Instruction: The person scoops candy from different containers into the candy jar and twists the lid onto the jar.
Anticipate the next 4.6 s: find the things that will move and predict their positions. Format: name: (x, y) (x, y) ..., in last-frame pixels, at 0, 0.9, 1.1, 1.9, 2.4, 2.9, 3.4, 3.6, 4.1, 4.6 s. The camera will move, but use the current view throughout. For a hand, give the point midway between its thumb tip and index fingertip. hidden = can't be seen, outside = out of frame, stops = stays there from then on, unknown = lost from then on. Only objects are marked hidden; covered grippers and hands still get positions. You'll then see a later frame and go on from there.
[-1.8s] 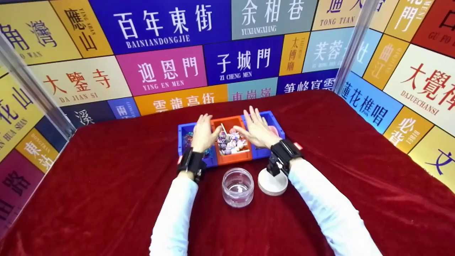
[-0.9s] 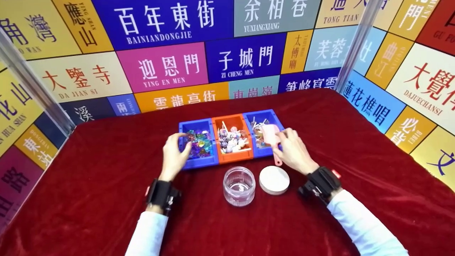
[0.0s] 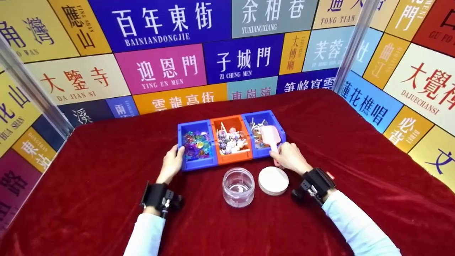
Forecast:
pink plastic scoop: (271, 137) (270, 131) (269, 132) (266, 136) (263, 134) (264, 133) (268, 132) (269, 133) (267, 135) (259, 151)
scoopful of yellow and orange lollipops: hidden hidden hidden hidden (258, 135) (259, 134) (262, 131) (264, 132) (262, 134) (253, 152)
left hand: (186, 142) (187, 142) (186, 142) (187, 143) (187, 142) (186, 142) (190, 136) (197, 136) (227, 157) (237, 175)
right hand: (277, 154) (281, 127) (275, 130) (281, 132) (274, 137) (274, 137) (281, 136) (283, 136) (285, 139) (280, 151)

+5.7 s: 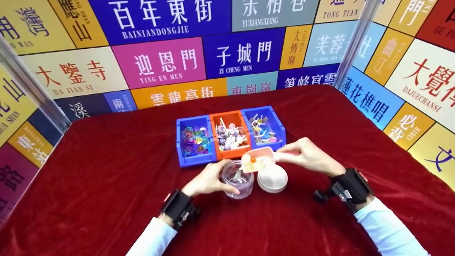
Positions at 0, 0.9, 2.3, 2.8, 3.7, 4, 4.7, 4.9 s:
pink plastic scoop: (259, 159) (259, 160) (243, 136) (237, 136) stops
scoopful of yellow and orange lollipops: (251, 164) (237, 179) stops
left hand: (242, 174) (242, 174) (187, 138) stops
right hand: (279, 156) (276, 157) (257, 132) (244, 131) (247, 133) (247, 137) (245, 139) (244, 139)

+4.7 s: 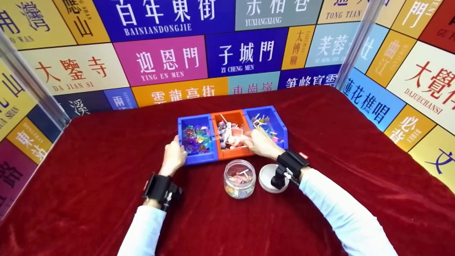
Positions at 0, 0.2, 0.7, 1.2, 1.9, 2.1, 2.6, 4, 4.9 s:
pink plastic scoop: (237, 138) (237, 137) (238, 137) (239, 133) (245, 131) (249, 138) (253, 155) (258, 161) (257, 158)
scoopful of purple and white lollipops: (234, 140) (233, 138) (234, 138) (236, 135) (241, 133) (245, 141) (248, 158) (243, 174) (240, 177)
left hand: (186, 137) (186, 137) (185, 137) (186, 137) (208, 129) (218, 135) (239, 162) (243, 174) (232, 163)
right hand: (247, 138) (246, 138) (246, 139) (251, 136) (262, 135) (268, 141) (274, 154) (276, 160) (275, 156)

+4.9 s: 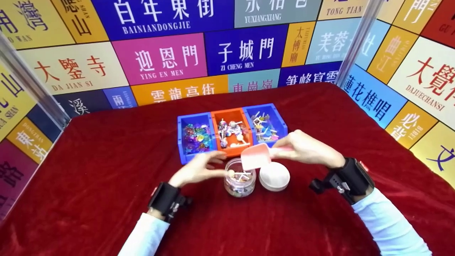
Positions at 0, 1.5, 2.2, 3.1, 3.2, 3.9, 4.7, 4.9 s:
pink plastic scoop: (257, 156) hidden (201, 141) (197, 139) (196, 139) (197, 135) (209, 126) (214, 127)
scoopful of colorful translucent candies: hidden hidden hidden (190, 140) (189, 141) (190, 136) (201, 127) (205, 128)
left hand: (232, 161) (187, 137) (186, 137) (186, 137) (186, 137) (187, 136) (183, 126) (184, 124)
right hand: (275, 154) (200, 136) (206, 132) (207, 136) (209, 137) (213, 133) (229, 127) (234, 126)

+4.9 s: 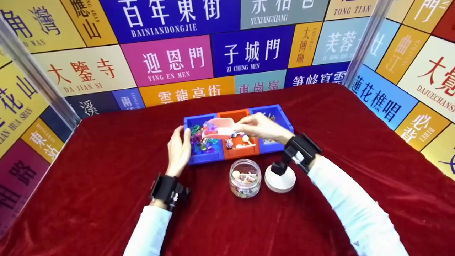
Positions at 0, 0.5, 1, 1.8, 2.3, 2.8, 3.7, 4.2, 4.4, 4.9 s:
pink plastic scoop: (220, 128) (244, 140) (258, 152) (264, 156) (265, 157) (264, 157) (260, 134) (244, 132) (242, 133) (238, 130)
scoopful of colorful translucent candies: (211, 129) (236, 142) (251, 153) (258, 161) (254, 167) hidden hidden hidden hidden hidden
left hand: (190, 125) (211, 128) (236, 145) (248, 172) (249, 173) (249, 173) (225, 146) (191, 135) stops
right hand: (240, 127) (264, 138) (279, 148) (285, 151) (283, 153) (281, 152) (277, 134) (256, 131) (256, 131) (245, 130)

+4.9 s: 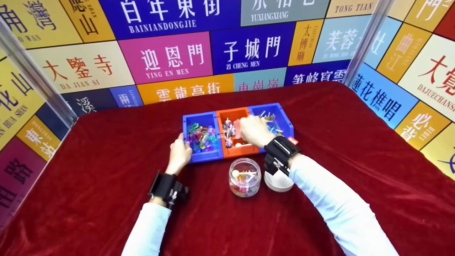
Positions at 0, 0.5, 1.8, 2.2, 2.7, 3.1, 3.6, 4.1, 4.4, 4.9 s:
right hand: (245, 128) (246, 128) (249, 127) (254, 126) (247, 130) (247, 124) (251, 129) (248, 134) (249, 130) (250, 129)

